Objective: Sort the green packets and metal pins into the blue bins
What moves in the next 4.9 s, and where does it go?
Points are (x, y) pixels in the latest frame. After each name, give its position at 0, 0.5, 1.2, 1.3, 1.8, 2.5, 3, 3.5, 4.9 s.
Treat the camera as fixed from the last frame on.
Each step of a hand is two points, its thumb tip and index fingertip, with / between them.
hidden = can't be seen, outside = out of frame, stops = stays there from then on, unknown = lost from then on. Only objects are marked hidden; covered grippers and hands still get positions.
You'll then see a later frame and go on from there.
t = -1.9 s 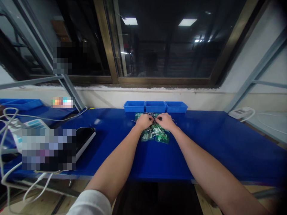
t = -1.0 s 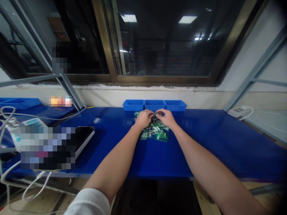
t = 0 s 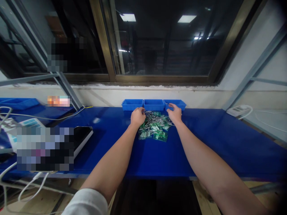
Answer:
left hand: (143, 113)/(145, 110) (148, 114)/(147, 112) (150, 118)/(151, 120) (151, 118)/(151, 119) (153, 115)/(155, 110) (153, 114)/(153, 112) (145, 113)/(146, 110) (150, 115)/(151, 114) (153, 114)/(154, 114)
right hand: (168, 110)/(169, 104) (164, 113)/(167, 103) (154, 118)/(154, 118) (154, 117)/(154, 117) (155, 113)/(154, 110) (156, 111)/(156, 112) (158, 111)/(157, 103) (156, 117)/(155, 117) (154, 113)/(155, 114)

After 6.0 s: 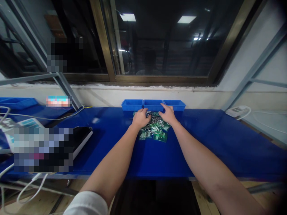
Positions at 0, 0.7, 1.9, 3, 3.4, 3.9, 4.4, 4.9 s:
small metal pin: hidden hidden (154, 113) (154, 111) (159, 104) hidden hidden hidden
left hand: (150, 116)/(148, 109) (153, 119)/(151, 117) (154, 119)/(154, 116) (150, 111)/(150, 109) (144, 112)/(145, 110) (154, 119)/(150, 114) (154, 120)/(153, 116) (154, 120)/(153, 117)
right hand: (159, 112)/(160, 104) (155, 117)/(155, 118) (156, 115)/(155, 114) (157, 112)/(157, 111) (158, 111)/(160, 103) (156, 116)/(156, 113) (155, 118)/(154, 119) (155, 115)/(154, 115)

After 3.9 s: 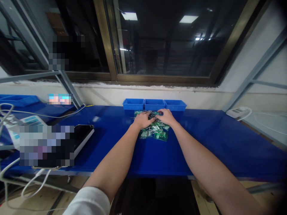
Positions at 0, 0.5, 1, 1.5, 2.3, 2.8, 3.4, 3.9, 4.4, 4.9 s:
left hand: (155, 118)/(151, 113) (155, 119)/(154, 116) (155, 119)/(154, 116) (155, 115)/(156, 113) (153, 113)/(154, 113) (152, 112)/(151, 108) (145, 110)/(145, 111) (155, 119)/(153, 115) (155, 119)/(154, 118) (154, 114)/(154, 115)
right hand: (157, 115)/(157, 112) (155, 117)/(155, 118) (156, 114)/(155, 115) (154, 112)/(155, 113) (155, 111)/(156, 114) (159, 110)/(158, 110) (160, 114)/(160, 104) (158, 118)/(157, 118) (156, 118)/(156, 119) (155, 114)/(154, 114)

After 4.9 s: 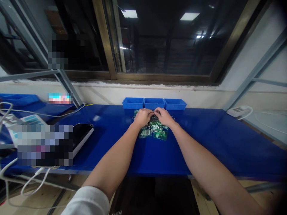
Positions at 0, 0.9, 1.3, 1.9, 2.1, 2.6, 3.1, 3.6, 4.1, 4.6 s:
small metal pin: (154, 112) (156, 106) (165, 99) hidden hidden hidden hidden hidden hidden hidden
left hand: (153, 113)/(154, 113) (150, 108)/(150, 106) (149, 111)/(149, 109) (155, 119)/(154, 115) (155, 120)/(154, 115) (155, 120)/(155, 116) (153, 118)/(155, 119) (154, 113)/(154, 114) (152, 111)/(151, 107) (147, 112)/(148, 110)
right hand: (155, 113)/(154, 113) (159, 109)/(159, 107) (161, 109)/(165, 100) (155, 116)/(154, 116) (155, 116)/(154, 117) (155, 115)/(153, 114) (154, 116)/(152, 115) (155, 110)/(156, 113) (158, 110)/(157, 108) (161, 111)/(161, 102)

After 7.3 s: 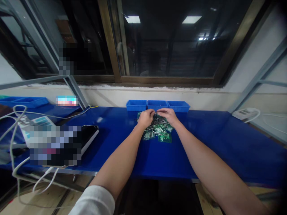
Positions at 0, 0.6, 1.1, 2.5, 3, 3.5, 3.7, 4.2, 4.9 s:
small metal pin: hidden hidden hidden (157, 113) (156, 113) (166, 106) hidden hidden hidden
left hand: (155, 112)/(156, 113) (154, 114)/(152, 111) (155, 117)/(154, 114) (157, 116)/(158, 116) (154, 113)/(155, 113) (151, 113)/(151, 110) (151, 114)/(151, 111) (157, 117)/(153, 113) (161, 124)/(157, 116)
right hand: (158, 113)/(157, 111) (157, 115)/(162, 105) (159, 112)/(163, 105) (158, 112)/(157, 110) (157, 113)/(157, 112) (167, 112)/(166, 106) (167, 112)/(168, 104) (164, 113)/(164, 106) (159, 118)/(158, 119)

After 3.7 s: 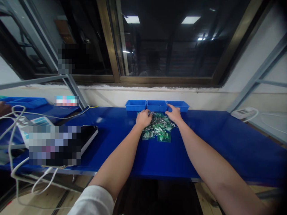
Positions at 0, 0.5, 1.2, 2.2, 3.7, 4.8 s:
left hand: (151, 114)/(150, 111) (156, 117)/(152, 113) (160, 124)/(156, 116) (157, 116)/(156, 118) (148, 110)/(147, 113) (161, 124)/(156, 116)
right hand: (166, 112)/(167, 104) (163, 113)/(163, 106) (158, 118)/(157, 119) (158, 111)/(158, 113) unknown

